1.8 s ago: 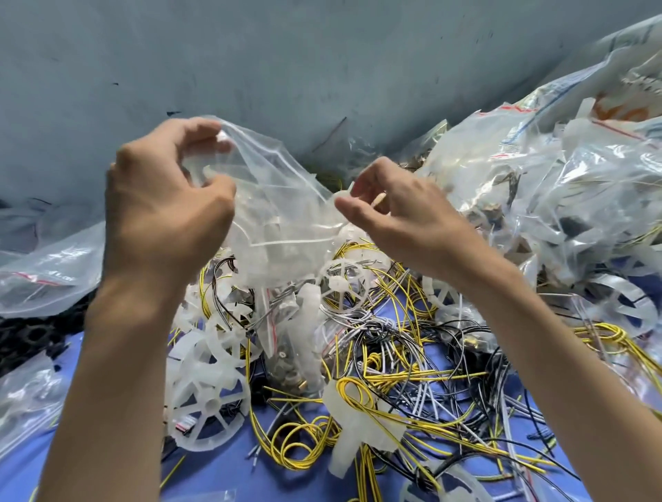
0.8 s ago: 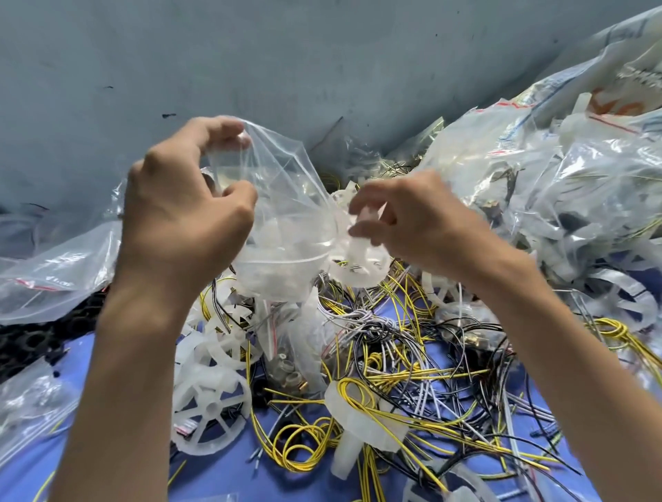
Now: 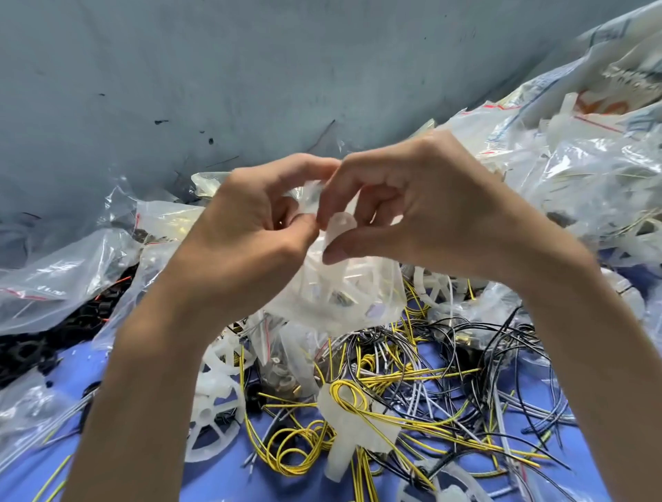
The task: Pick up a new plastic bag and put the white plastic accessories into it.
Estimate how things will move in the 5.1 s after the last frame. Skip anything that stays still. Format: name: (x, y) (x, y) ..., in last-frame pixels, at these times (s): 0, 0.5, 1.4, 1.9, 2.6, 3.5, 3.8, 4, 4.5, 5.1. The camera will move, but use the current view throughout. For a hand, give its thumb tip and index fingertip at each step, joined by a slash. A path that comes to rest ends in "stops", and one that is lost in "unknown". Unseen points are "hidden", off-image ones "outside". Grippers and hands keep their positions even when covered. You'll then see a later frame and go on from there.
clear plastic bag: (336, 271) (301, 251) (333, 266) (332, 258) (316, 241) (279, 212) (271, 212) (273, 211) (277, 213) (284, 214)
white plastic wheel with stem: (346, 271) (304, 264) (333, 273) (332, 268) (317, 257) (291, 249) (286, 246) (289, 244) (291, 242) (298, 242)
left hand: (321, 213)/(379, 175) (267, 194)/(320, 192) (303, 259)/(328, 224) (292, 266)/(329, 232) (293, 255)/(291, 206) (251, 218)/(220, 163) (251, 214)/(217, 203) (252, 211)/(205, 184) (259, 206)/(205, 174) (266, 204)/(203, 151)
right hand: (323, 260)/(325, 228) (336, 256)/(316, 226) (346, 285)/(332, 233) (327, 269)/(335, 208) (346, 255)/(331, 191) (338, 188)/(342, 186) (334, 322)/(324, 306) (336, 327)/(318, 303) (369, 341)/(346, 318) (373, 332)/(367, 328)

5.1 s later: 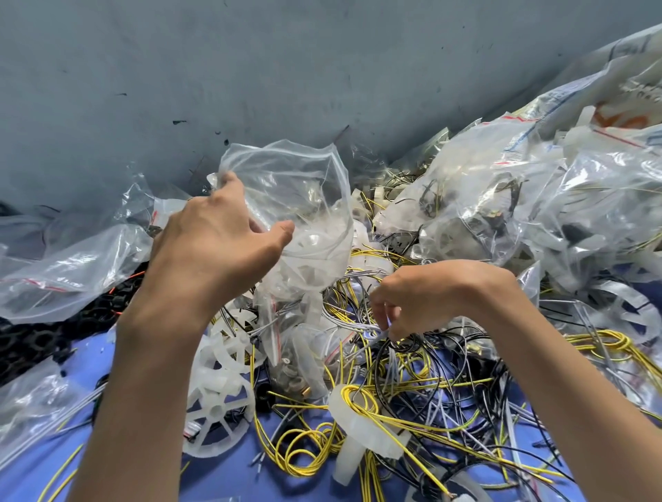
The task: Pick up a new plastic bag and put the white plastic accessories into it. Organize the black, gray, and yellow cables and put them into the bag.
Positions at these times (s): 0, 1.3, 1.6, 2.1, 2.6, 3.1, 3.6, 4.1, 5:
clear plastic bag: (300, 215) (321, 216) (328, 218) (323, 214) (350, 237) (361, 264) (351, 267) (369, 283) (348, 265)
white plastic wheel with stem: (313, 243) (329, 240) (333, 243) (332, 248) hidden hidden hidden hidden hidden
black cable bundle: hidden (388, 335) (389, 344) (376, 250) (411, 194) (389, 208) (369, 201) (355, 210) (373, 237)
left hand: (284, 205)/(223, 151) (304, 210)/(258, 166) (313, 216)/(274, 163) (314, 225)/(274, 142) (346, 198)/(328, 195) (382, 199)/(368, 238) (369, 214)/(379, 261) (373, 231)/(376, 263) (374, 227)/(378, 227)
right hand: (383, 336)/(376, 332) (373, 314)/(375, 309) (386, 342)/(375, 331) (362, 227)/(382, 235) (385, 149)/(385, 127) (349, 174)/(327, 165) (347, 161)/(362, 171) (319, 193)/(334, 185) (351, 248)/(361, 246)

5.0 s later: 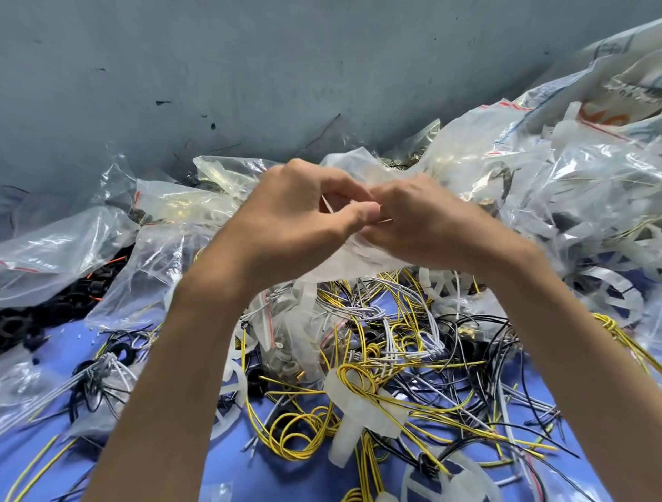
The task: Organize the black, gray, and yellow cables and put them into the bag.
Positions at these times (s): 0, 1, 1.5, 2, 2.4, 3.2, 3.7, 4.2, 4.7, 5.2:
clear plastic bag: (350, 243) (319, 196) (322, 196) (326, 199) (341, 209) (376, 253) (340, 226) (342, 234) (354, 221) (362, 227)
black cable bundle: (374, 217) (307, 227) (308, 228) (309, 231) hidden hidden (327, 240) (338, 242) (348, 244) (358, 248)
gray cable bundle: hidden (404, 359) (411, 360) (406, 331) (389, 275) (409, 247) (364, 201) (343, 177) (378, 195) (375, 222)
left hand: (378, 204)/(382, 204) (294, 143)/(265, 118) (293, 145)/(268, 120) (308, 148)/(283, 125) (363, 182)/(359, 195) (401, 253)/(394, 267) (347, 197)/(350, 226) (362, 200)/(368, 211) (349, 218)/(363, 203) (354, 224)/(375, 220)

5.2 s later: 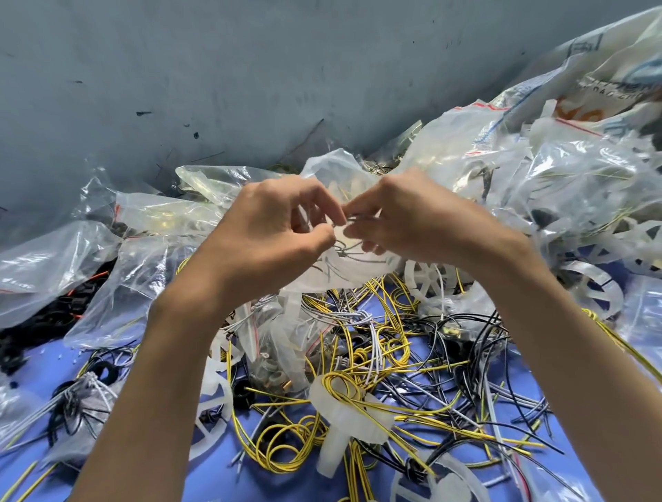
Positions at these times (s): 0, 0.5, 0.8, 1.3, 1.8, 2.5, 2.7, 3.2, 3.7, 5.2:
clear plastic bag: (339, 233) (331, 230) (321, 232) (290, 216) (271, 214) (293, 270) (295, 271) (286, 268) (305, 259) (293, 285)
black cable bundle: (336, 254) (300, 267) (294, 255) (285, 240) (258, 239) (285, 281) (287, 281) (281, 279) (296, 282) (285, 287)
gray cable bundle: (350, 228) (319, 251) (316, 258) (280, 252) (254, 249) (271, 281) (272, 280) (266, 280) (277, 279) (270, 306)
yellow cable bundle: (391, 347) (391, 347) (391, 347) (391, 347) (391, 347) (391, 347) (391, 347) (390, 340) (393, 278) (334, 206)
left hand: (331, 230)/(352, 226) (315, 226)/(336, 227) (309, 215)/(328, 216) (276, 181)/(268, 174) (210, 217)/(249, 186) (262, 290)/(294, 255) (255, 294)/(297, 256) (241, 294)/(292, 232) (298, 246)/(314, 218) (324, 210)/(325, 228)
right hand: (342, 229)/(331, 229) (341, 235)/(329, 230) (331, 254)/(331, 263) (350, 226)/(364, 239) (360, 304)/(351, 286) (433, 320)/(429, 304) (428, 322)/(421, 310) (368, 315)/(342, 264) (368, 199)/(344, 152) (361, 209)/(352, 200)

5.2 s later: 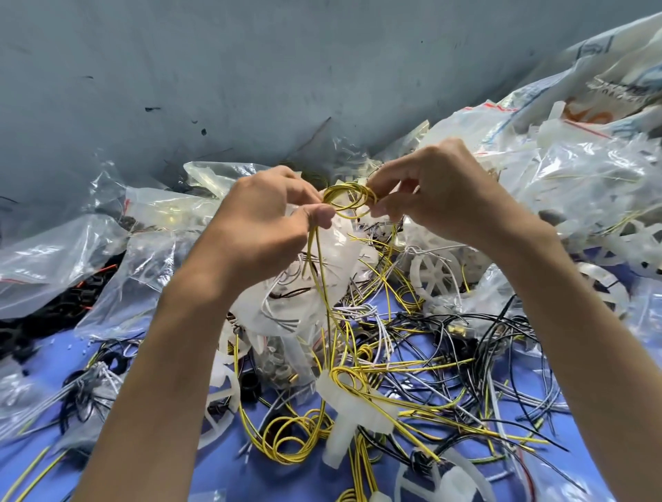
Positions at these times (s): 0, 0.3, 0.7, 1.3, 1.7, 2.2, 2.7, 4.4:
clear plastic bag: (302, 279) (308, 283) (306, 279) (310, 272) (309, 270) (307, 254) (323, 246) (337, 229)
black cable bundle: (295, 282) (306, 283) (309, 279) (312, 278) (313, 276) (311, 277) hidden (315, 270)
gray cable bundle: (279, 300) (285, 306) (288, 289) (291, 282) (292, 280) (291, 274) hidden (310, 280)
yellow cable bundle: (346, 202) (358, 200) (350, 174) (313, 163) (325, 173) (324, 262) hidden (296, 263)
left hand: (334, 207)/(335, 224) (352, 223)/(343, 248) (371, 237)/(366, 224) (364, 189)/(344, 199) (302, 224)/(321, 221) (281, 222)/(314, 192) (329, 186)/(365, 158) (278, 214)/(292, 213)
right hand: (370, 206)/(361, 197) (381, 176)/(372, 171) (364, 167)/(354, 178) (332, 202)/(318, 200) (356, 164)/(347, 173) (359, 244)/(341, 248) (328, 223)/(338, 219) (341, 166)/(331, 182)

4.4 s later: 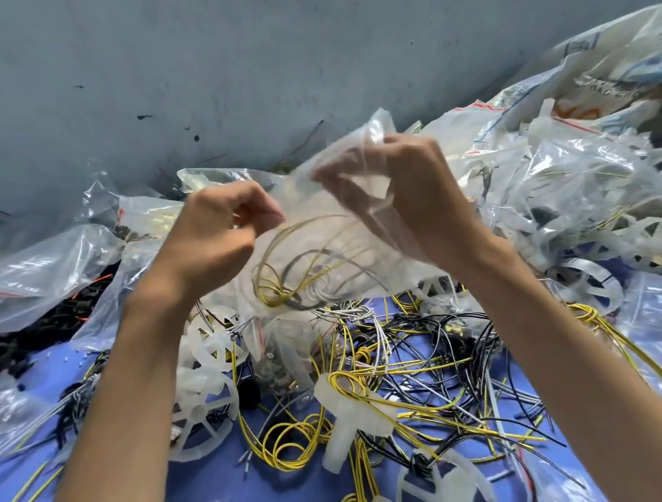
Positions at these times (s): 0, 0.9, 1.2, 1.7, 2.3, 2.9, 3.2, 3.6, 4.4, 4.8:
clear plastic bag: (331, 233) (290, 262) (200, 279) (198, 285) (260, 298) (284, 292) (286, 289) (288, 289) (286, 290) (296, 280)
gray cable bundle: (305, 285) hidden hidden hidden hidden hidden (249, 312) stops
yellow cable bundle: (290, 269) (245, 306) (205, 273) (195, 290) (251, 314) (249, 320) (251, 324) (252, 326) (251, 327) (258, 324)
black plastic ring: hidden hidden hidden hidden (366, 324) (355, 220) (378, 194) (375, 205) (339, 237) (288, 287)
knotted black cable: hidden hidden hidden hidden (379, 335) (379, 256) (399, 248) (382, 259) (357, 271) (365, 286)
left hand: (272, 220)/(285, 219) (308, 225)/(316, 198) (331, 255)/(336, 216) (293, 247)/(303, 240) (288, 236)/(309, 243) (292, 224)/(321, 235) (302, 225)/(330, 234) (308, 228)/(332, 236) (309, 213)/(340, 217) (302, 208)/(333, 206)
right hand: (332, 171)/(323, 187) (335, 332)/(333, 334) (352, 330)/(343, 327) (358, 331)/(363, 330) (365, 306)/(347, 305) (367, 214)/(317, 152) (385, 200)/(355, 173) (383, 206)/(363, 188) (347, 233)/(329, 223) (338, 245)/(315, 235)

